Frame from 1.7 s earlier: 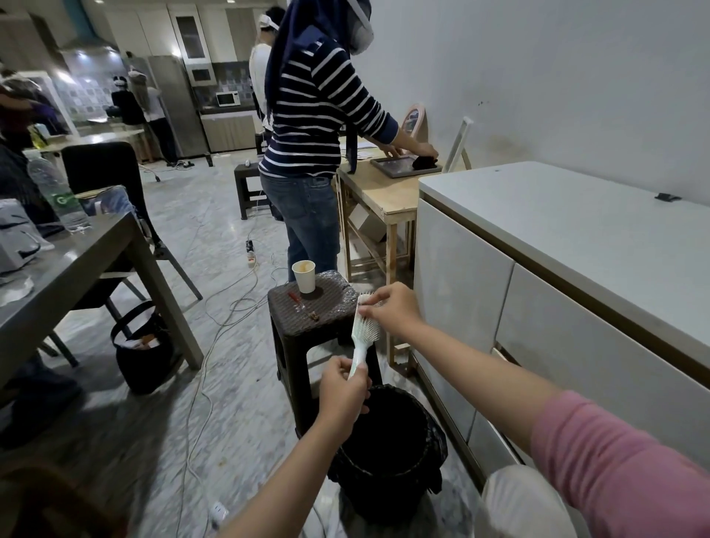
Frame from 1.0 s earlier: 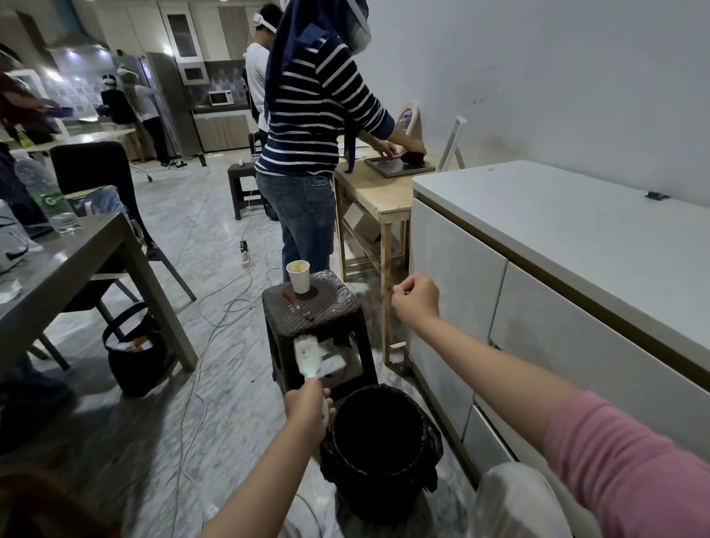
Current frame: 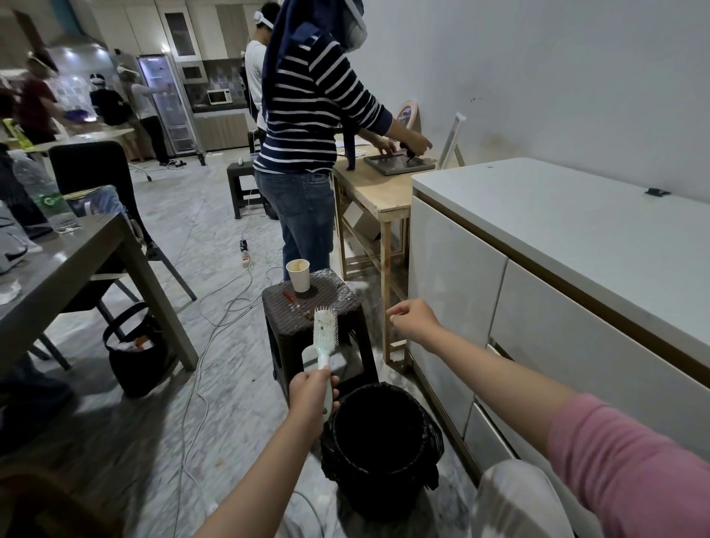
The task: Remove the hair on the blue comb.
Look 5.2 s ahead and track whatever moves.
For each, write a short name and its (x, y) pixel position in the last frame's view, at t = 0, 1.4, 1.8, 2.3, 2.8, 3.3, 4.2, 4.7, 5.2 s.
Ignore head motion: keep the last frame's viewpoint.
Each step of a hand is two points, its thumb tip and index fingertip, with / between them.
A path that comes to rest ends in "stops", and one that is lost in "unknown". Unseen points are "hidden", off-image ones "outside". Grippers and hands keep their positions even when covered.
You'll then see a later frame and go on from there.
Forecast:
pale blue hairbrush: (324, 352) (363, 356) (345, 367) (305, 387) (322, 356) (358, 346) (368, 350) (362, 351) (329, 362)
left hand: (328, 367)/(334, 374) (356, 381)/(356, 388) (344, 387)/(348, 395) (313, 396)/(322, 401) (327, 374)/(334, 381) (356, 368)/(355, 375) (366, 371)/(361, 372) (358, 370)/(364, 382) (331, 382)/(334, 389)
right hand: (396, 319)/(384, 318) (382, 314)/(383, 318) (390, 319)/(389, 327) (421, 317)/(413, 316) (405, 318)/(398, 307) (352, 332)/(369, 290) (379, 300)/(385, 307) (404, 289)/(399, 298) (400, 306)/(399, 308)

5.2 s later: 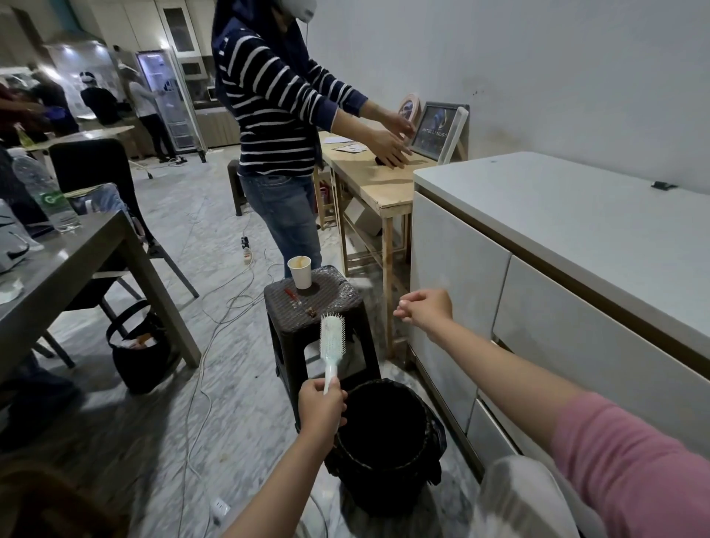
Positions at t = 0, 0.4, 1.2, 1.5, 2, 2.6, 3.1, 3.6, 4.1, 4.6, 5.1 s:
pale blue hairbrush: (332, 359) (342, 355) (342, 357) (328, 358) (357, 349) (355, 348) (354, 350) (350, 348) (314, 368) (342, 352) (356, 348)
left hand: (334, 379)/(337, 386) (341, 374)/(344, 380) (345, 374)/(343, 382) (333, 376)/(334, 387) (361, 372)/(356, 379) (360, 373)/(356, 379) (359, 377)/(354, 383) (350, 372)/(347, 378) (322, 382)/(329, 389) (342, 371)/(343, 376) (355, 367)/(353, 374)
right hand: (402, 303)/(401, 304) (373, 330)/(379, 322) (373, 307)/(371, 311) (380, 304)/(378, 307) (358, 311)/(363, 308) (358, 302)/(356, 305) (360, 306)/(361, 310) (369, 304)/(372, 309) (380, 294)/(385, 291) (381, 325)/(377, 320) (349, 327)/(376, 297)

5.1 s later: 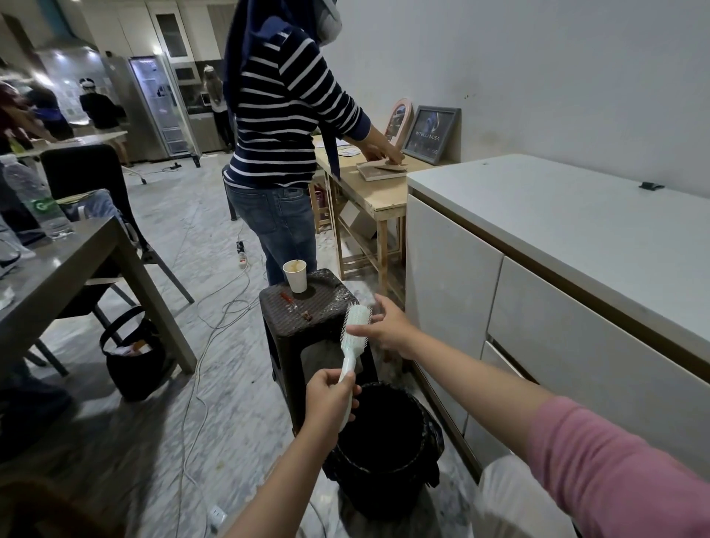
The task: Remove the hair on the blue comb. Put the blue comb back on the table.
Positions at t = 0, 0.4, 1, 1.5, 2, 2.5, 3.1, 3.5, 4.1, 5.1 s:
pale blue hairbrush: (352, 351) (347, 345) (345, 353) (337, 370) (339, 360) (328, 364) (349, 352) (363, 284) (516, 181) outside
left hand: (350, 370)/(349, 377) (348, 365)/(345, 371) (348, 376)/(343, 382) (340, 388)/(345, 396) (344, 378)/(342, 385) (331, 379)/(338, 384) (347, 365)/(346, 366) (363, 305)/(360, 297) (512, 200)/(500, 196) outside
right hand: (344, 330)/(371, 300) (343, 316)/(359, 306) (367, 329)/(370, 333) (388, 317)/(385, 324) (341, 350)/(337, 342) (366, 340)/(364, 339) (364, 325)/(370, 318) (379, 262)/(385, 259) (548, 159)/(559, 161) outside

